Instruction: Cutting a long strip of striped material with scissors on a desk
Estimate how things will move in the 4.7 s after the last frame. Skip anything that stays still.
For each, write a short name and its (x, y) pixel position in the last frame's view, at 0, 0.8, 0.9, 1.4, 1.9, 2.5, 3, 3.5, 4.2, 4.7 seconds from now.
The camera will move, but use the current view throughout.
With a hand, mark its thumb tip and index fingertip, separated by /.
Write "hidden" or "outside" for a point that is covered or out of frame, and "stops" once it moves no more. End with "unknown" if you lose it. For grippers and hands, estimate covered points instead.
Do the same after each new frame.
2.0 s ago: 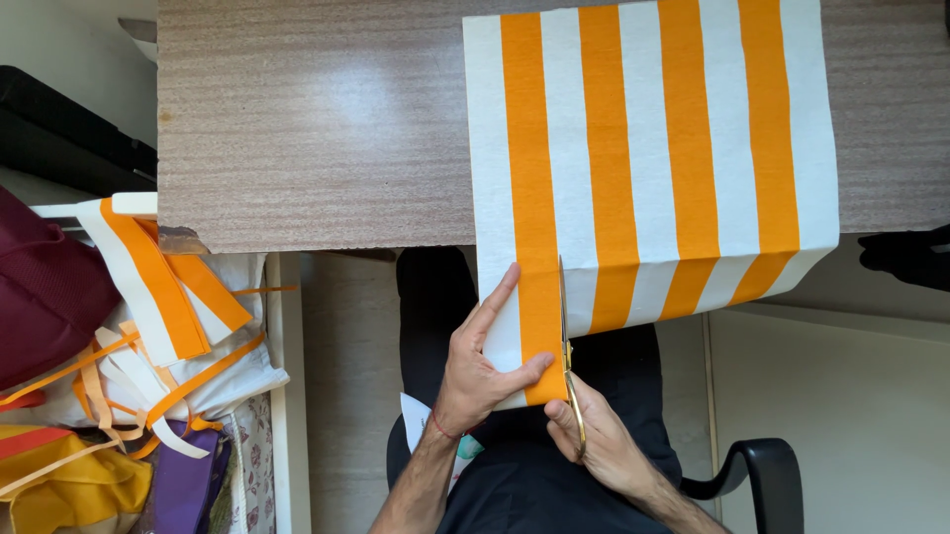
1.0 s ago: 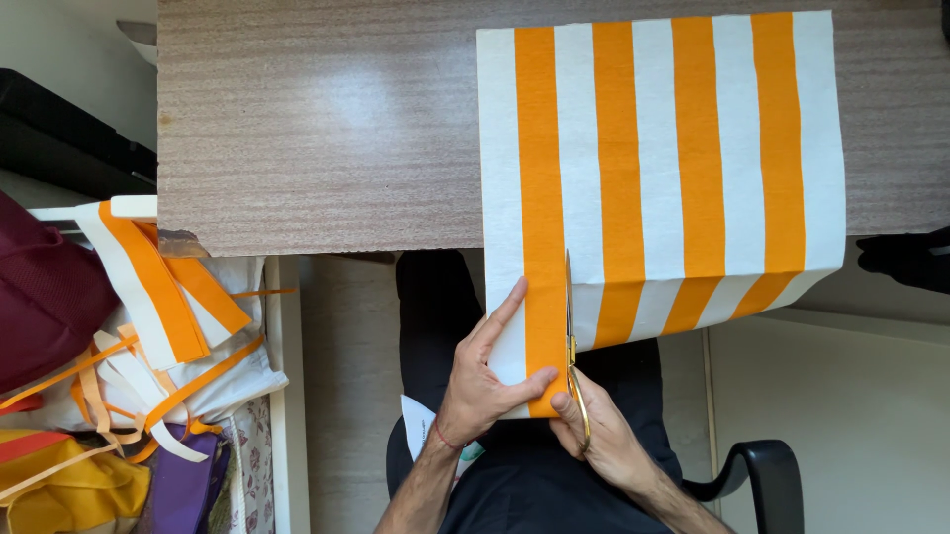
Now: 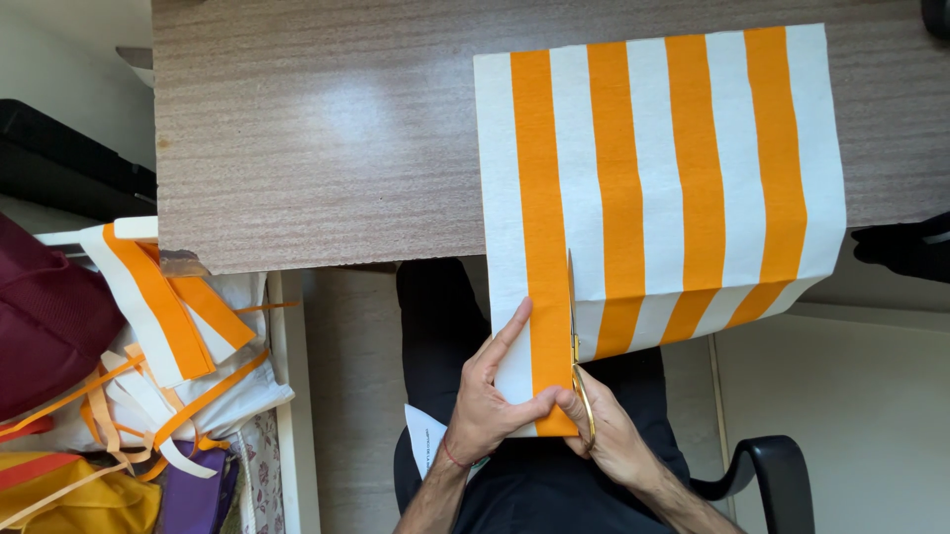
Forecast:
gold-handled scissors: (574, 353) (579, 347) (580, 347) (582, 343) (577, 352) (574, 370) (575, 373) (580, 368) (570, 331) (539, 123)
orange and white striped fabric sheet: (659, 200) (667, 214) (668, 213) (673, 224) (661, 231) (660, 230) (652, 219) (660, 221) (646, 189) (621, 91)
left hand: (563, 389)/(526, 303) (568, 402)/(532, 315) (567, 402)/(532, 315) (568, 417)/(536, 326) (538, 360)/(515, 289) (555, 320)/(503, 233) (554, 322)/(498, 231) (560, 330)/(504, 237) (549, 296)/(486, 198) (517, 97)/outside
right hand: (560, 387)/(538, 384) (567, 385)/(535, 351) (564, 385)/(534, 353) (569, 381)/(538, 367) (565, 391)/(564, 405) (570, 413)/(568, 421) (564, 416)/(572, 426) (572, 411)/(567, 418) (549, 371)/(546, 376) (543, 132)/(522, 190)

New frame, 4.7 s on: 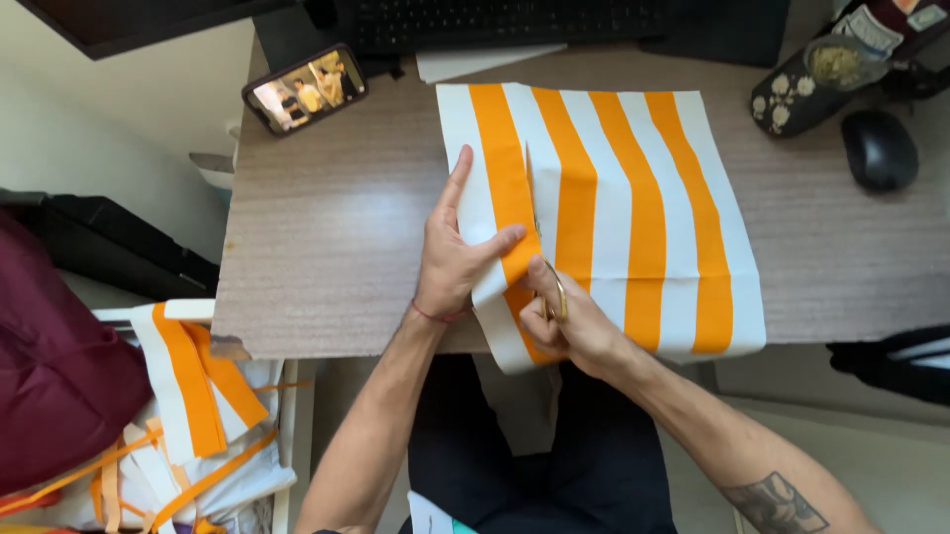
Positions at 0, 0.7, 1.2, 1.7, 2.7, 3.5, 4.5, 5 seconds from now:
gold-handled scissors: (540, 249) (526, 197) (524, 220) (524, 225) (525, 211) (527, 197) (532, 182) (537, 172)
orange and white striped fabric sheet: (606, 230) (611, 214) (607, 206) (602, 200) (600, 200) (606, 204) (610, 204) (615, 201)
left hand: (522, 231)/(464, 145) (512, 142)/(478, 66) (506, 146)/(465, 57) (503, 143)/(462, 54) (508, 151)/(467, 56) (517, 162)/(477, 64) (519, 169)/(483, 70) (525, 180)/(490, 79)
right hand: (543, 257)/(526, 301) (532, 209)/(504, 255) (512, 240)/(504, 272) (506, 256)/(500, 276) (513, 242)/(492, 259) (514, 229)/(485, 230) (509, 214)/(490, 219) (521, 203)/(497, 216)

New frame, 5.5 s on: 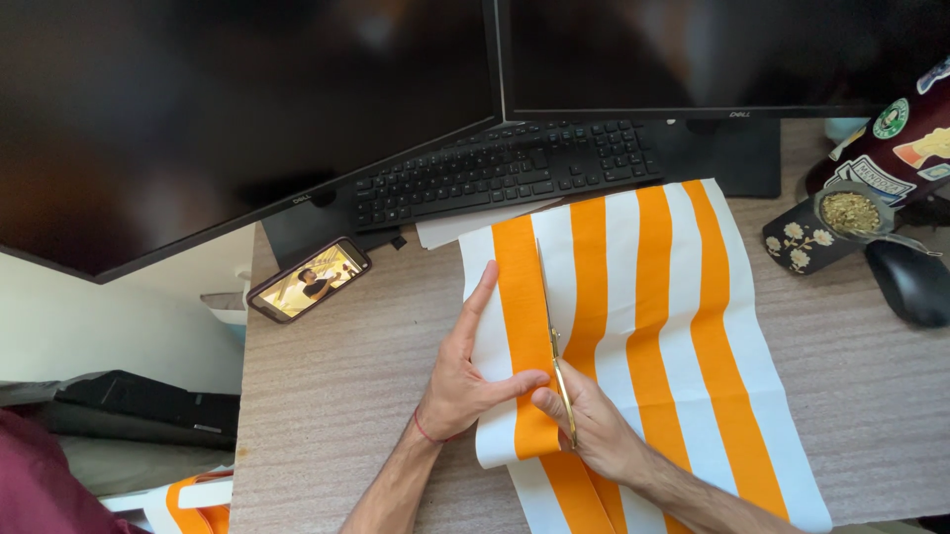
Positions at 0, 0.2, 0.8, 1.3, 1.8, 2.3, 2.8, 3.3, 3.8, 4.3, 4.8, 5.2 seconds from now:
gold-handled scissors: (554, 338) (557, 331) (558, 329) (566, 319) (572, 310) (591, 298) (574, 291) (558, 290) (563, 294) (572, 303) (558, 299) (665, 409)
orange and white fabric strip: hidden hidden hidden hidden (527, 417) (510, 404) (413, 439) (432, 497) outside (191, 499) outside outside
left hand: (542, 375)/(492, 270) (546, 382)/(499, 274) (546, 384)/(501, 275) (551, 384)/(513, 280) (554, 395)/(519, 286) (533, 371)/(486, 262) (364, 397)/(260, 356) (276, 510)/(204, 484) outside (131, 467)/(129, 417) (142, 500)/(137, 489) outside
right hand: (535, 390)/(525, 390) (545, 384)/(528, 381) (540, 378)/(519, 362) (548, 371)/(526, 358) (559, 363)/(545, 364) (570, 329)/(567, 354) (556, 329)/(556, 352) (548, 327)/(555, 338) (553, 333)/(571, 345) (559, 343)/(580, 353) (547, 335)/(561, 347) (685, 487)/(668, 480)

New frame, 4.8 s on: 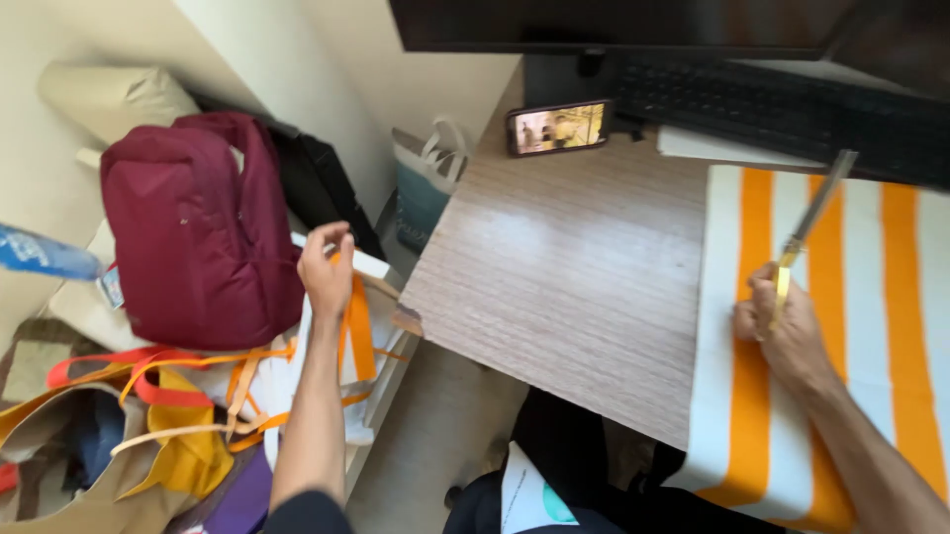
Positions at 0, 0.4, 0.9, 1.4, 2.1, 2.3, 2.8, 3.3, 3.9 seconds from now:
gold-handled scissors: (793, 248) (938, 349) outside outside outside outside outside outside outside
orange and white striped fabric sheet: (839, 341) (839, 341) (806, 370) (812, 402) (813, 416) stops
left hand: (345, 237)/(345, 227) (605, 475)/(602, 470) (724, 511)/(713, 484) outside outside stops
right hand: (761, 273)/(759, 295) (930, 414)/(871, 422) outside outside outside outside outside outside outside

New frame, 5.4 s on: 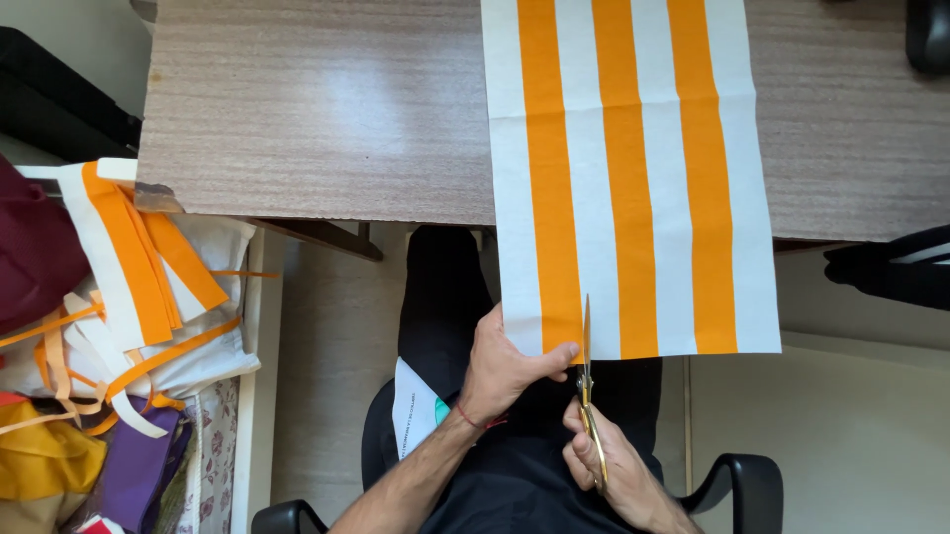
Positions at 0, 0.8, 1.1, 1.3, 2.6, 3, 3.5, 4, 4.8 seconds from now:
left hand: (576, 349)/(554, 320) (570, 348)/(550, 319) (573, 359)/(547, 329) (572, 362)/(546, 330) (566, 365)/(545, 322) (563, 369)/(541, 324) (566, 303)/(548, 280) (568, 311)/(548, 281) (572, 319)/(549, 287)
right hand: (577, 435)/(576, 442) (557, 432)/(573, 444) (575, 430)/(572, 439) (570, 426)/(572, 437) (558, 412)/(570, 425) (567, 417)/(564, 421) (568, 422)/(532, 384) (561, 420)/(533, 396) (567, 410)/(538, 397)

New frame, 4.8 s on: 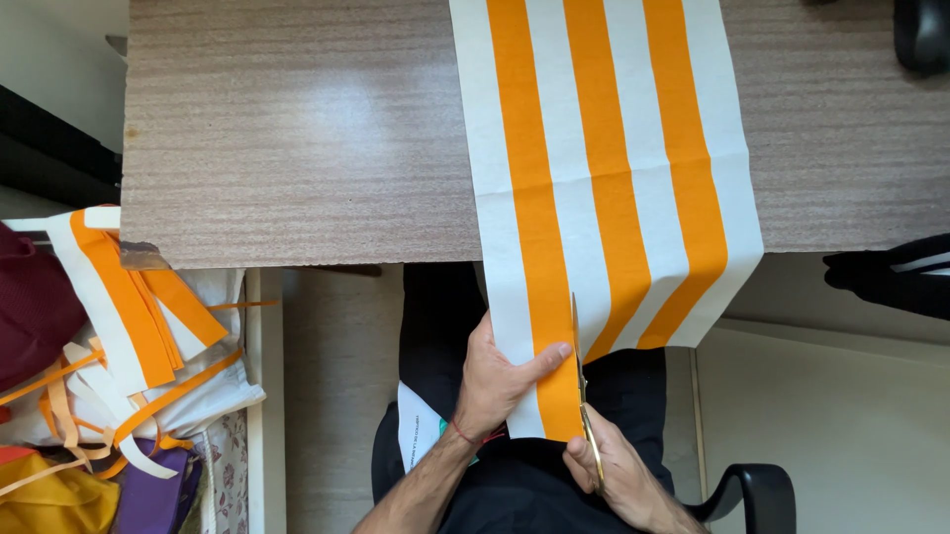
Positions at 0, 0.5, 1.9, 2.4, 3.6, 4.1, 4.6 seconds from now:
gold-handled scissors: (582, 390) (579, 389) (576, 382) (578, 376) (573, 377) (578, 367) (576, 366)
orange and white striped fabric sheet: (612, 184) (609, 184) (606, 166) (620, 167) (608, 164) (619, 172) (620, 170)
left hand: (566, 346)/(541, 311) (562, 346)/(537, 309) (538, 313)/(481, 277) (561, 331)/(524, 257) (561, 336)/(514, 256) (566, 352)/(523, 270) (565, 353)/(522, 271)
right hand: (568, 437)/(540, 418) (558, 438)/(543, 430) (556, 424)/(527, 396) (567, 425)/(535, 406) (559, 419)/(528, 393) (564, 414)/(533, 381) (556, 416)/(531, 390)

